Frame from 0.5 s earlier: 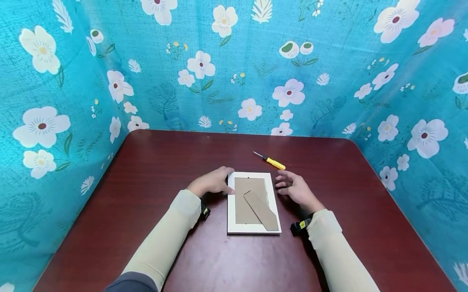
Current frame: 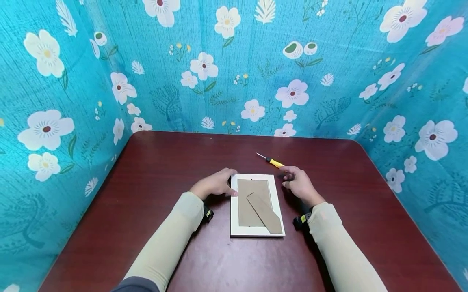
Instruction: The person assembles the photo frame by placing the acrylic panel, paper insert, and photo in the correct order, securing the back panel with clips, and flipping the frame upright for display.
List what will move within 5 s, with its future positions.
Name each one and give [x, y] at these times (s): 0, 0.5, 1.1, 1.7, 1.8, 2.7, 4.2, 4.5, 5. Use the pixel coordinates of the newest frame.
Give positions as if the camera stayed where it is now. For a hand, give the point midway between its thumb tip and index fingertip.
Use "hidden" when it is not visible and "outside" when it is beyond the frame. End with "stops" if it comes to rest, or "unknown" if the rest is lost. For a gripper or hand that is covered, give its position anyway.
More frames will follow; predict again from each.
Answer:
yellow-handled screwdriver: [272, 161] [272, 161] [272, 161] [272, 161] [272, 160] [273, 161] [276, 168] [274, 172] [273, 173]
right hand: [286, 176] [286, 168] [279, 159] [275, 160] [274, 160] [276, 162] [280, 169] [277, 171] [276, 174]

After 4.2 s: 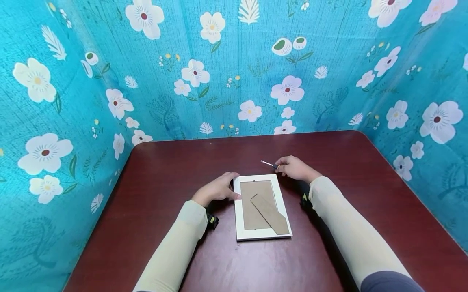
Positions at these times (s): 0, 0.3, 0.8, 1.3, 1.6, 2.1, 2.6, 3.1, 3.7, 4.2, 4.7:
yellow-handled screwdriver: [276, 167] [274, 172] [274, 173] [272, 174] [271, 174] [270, 173] [270, 175] stops
right hand: [281, 168] [278, 170] [276, 174] [275, 176] stops

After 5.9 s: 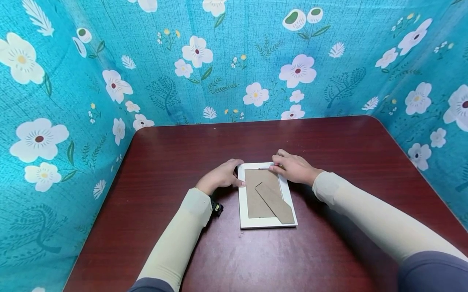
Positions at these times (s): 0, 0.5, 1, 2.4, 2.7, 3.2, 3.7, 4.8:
yellow-handled screwdriver: [276, 168] [275, 168] [275, 168] [276, 169] [277, 169] [277, 169] [276, 169] [286, 171]

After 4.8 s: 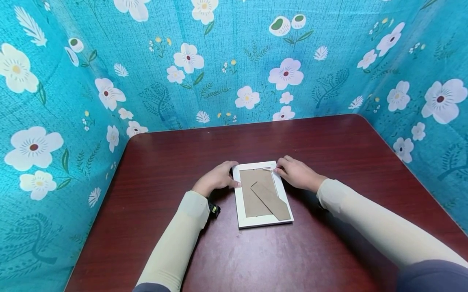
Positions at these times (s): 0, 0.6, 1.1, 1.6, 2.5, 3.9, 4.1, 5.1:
yellow-handled screwdriver: [279, 170] [283, 175] [285, 180] [286, 182] [289, 187] [286, 192] stops
right hand: [280, 171] [285, 176] [286, 181] [288, 183] [291, 188] [289, 191] [289, 191] [286, 188]

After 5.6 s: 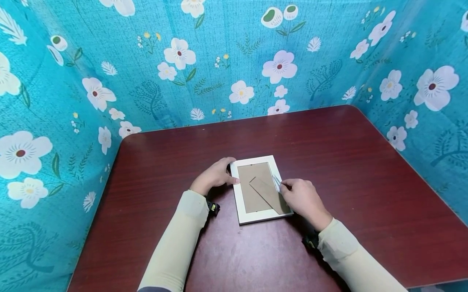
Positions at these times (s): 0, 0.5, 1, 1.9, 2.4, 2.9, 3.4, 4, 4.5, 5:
yellow-handled screwdriver: [285, 186] [282, 188] [282, 188] [281, 188] [280, 188] [280, 188] [280, 187] [281, 186] [280, 180] [277, 181]

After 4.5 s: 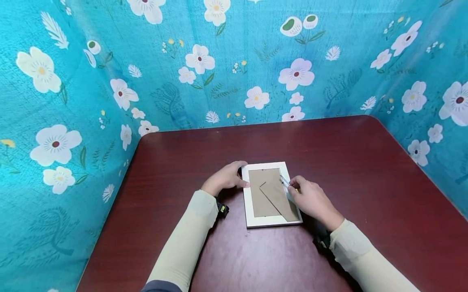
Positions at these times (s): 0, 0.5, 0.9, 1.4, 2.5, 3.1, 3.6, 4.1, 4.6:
yellow-handled screwdriver: [292, 187] [288, 188] [284, 189] [282, 194] [282, 203] [283, 213] stops
right hand: [294, 186] [288, 187] [286, 189] [284, 194] [283, 204] [284, 213] stops

